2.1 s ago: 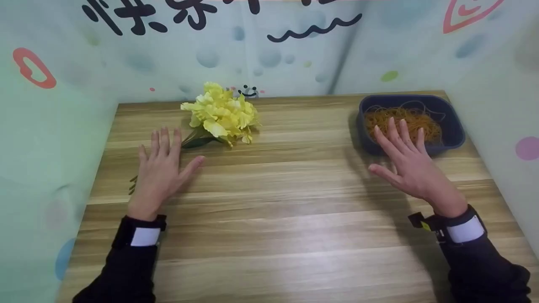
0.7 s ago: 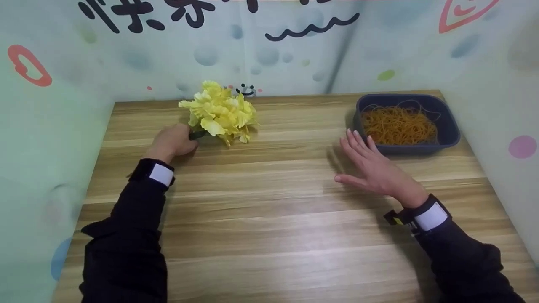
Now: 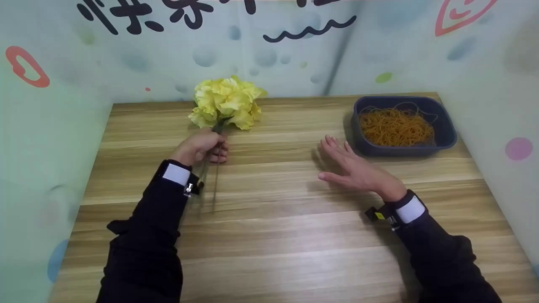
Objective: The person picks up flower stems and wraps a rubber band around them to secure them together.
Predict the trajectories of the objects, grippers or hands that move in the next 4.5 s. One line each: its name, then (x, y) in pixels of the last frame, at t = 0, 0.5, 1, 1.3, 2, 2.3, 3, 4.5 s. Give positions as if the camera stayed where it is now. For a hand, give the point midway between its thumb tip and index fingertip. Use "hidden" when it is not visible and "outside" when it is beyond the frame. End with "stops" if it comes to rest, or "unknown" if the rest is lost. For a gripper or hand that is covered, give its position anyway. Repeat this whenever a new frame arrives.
bunch of yellow flowers: (223, 115) (208, 105) (194, 117) (206, 123) (218, 122) (217, 122) (214, 122) (202, 126)
left hand: (226, 134) (225, 111) (225, 116) (239, 121) (251, 127) (250, 126) (244, 120) (225, 117)
right hand: (321, 152) (313, 149) (302, 148) (287, 152) (289, 149) (288, 155) (292, 155) (319, 147)

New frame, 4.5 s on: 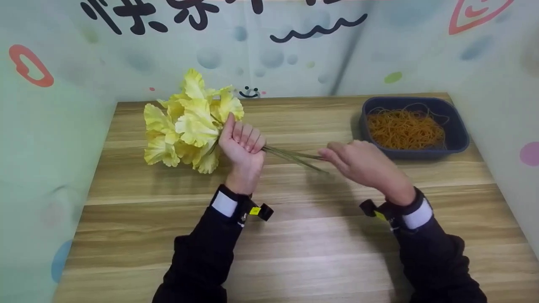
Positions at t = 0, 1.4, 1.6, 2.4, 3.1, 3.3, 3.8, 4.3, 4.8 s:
orange rubber band: hidden hidden hidden (400, 130) (400, 104) (381, 114) (349, 142) (339, 153) (324, 152)
right hand: (328, 152) (387, 139) (390, 136) (400, 119) (410, 98) (391, 109) (359, 134) (347, 142) (330, 147)

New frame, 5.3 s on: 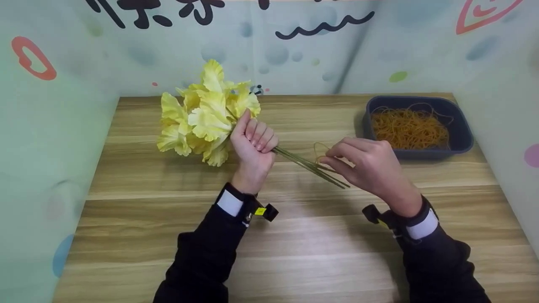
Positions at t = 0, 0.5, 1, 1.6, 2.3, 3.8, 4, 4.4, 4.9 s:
bunch of yellow flowers: (221, 123) (229, 123) (235, 124) (215, 121) (196, 123) (217, 119) (217, 119) (216, 119) (221, 119)
orange rubber band: (318, 155) (310, 162) (307, 166) (299, 160) (291, 165) (309, 169) (309, 169) (316, 166) (319, 165)
left hand: (246, 118) (253, 120) (257, 120) (234, 115) (216, 115) (243, 118) unknown
right hand: (323, 154) (315, 158) (308, 154) (300, 160) (285, 179) (314, 171) (317, 176) (324, 157) (318, 145)

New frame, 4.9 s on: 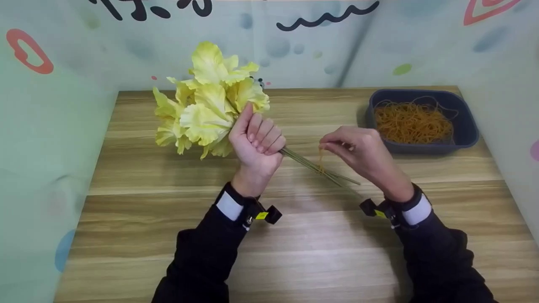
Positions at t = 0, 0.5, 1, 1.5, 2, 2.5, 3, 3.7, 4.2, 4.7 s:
bunch of yellow flowers: (221, 114) (206, 114) (187, 115) (187, 116) (187, 114) (195, 111) (220, 105) (221, 107) (212, 113) (202, 116)
orange rubber band: (321, 160) (301, 164) (290, 162) (294, 160) (297, 158) (306, 156) (317, 165) (315, 173) (303, 166) (298, 164)
left hand: (247, 115) (229, 112) (210, 110) (212, 112) (215, 111) (227, 112) (245, 113) (245, 113) (236, 113) (225, 113)
right hand: (320, 140) (293, 171) (281, 181) (292, 177) (299, 171) (315, 163) (327, 143) (309, 153) (300, 162) (289, 173)

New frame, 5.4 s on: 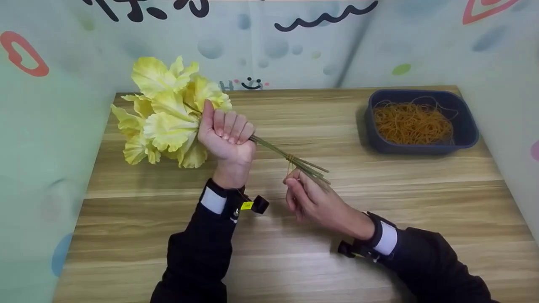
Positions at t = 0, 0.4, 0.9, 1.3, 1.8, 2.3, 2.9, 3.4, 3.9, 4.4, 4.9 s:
orange rubber band: (290, 163) (289, 163) (293, 153) (298, 148) (301, 143) (301, 142) (301, 142) (301, 144) (304, 147) (306, 148) (308, 150)
left hand: (211, 112) (209, 113) (207, 111) (209, 111) (210, 111) (210, 111) (210, 110) (211, 110) (216, 110) (220, 110) (223, 109)
right hand: (284, 178) (285, 182) (305, 168) (319, 161) (336, 149) (343, 144) stops

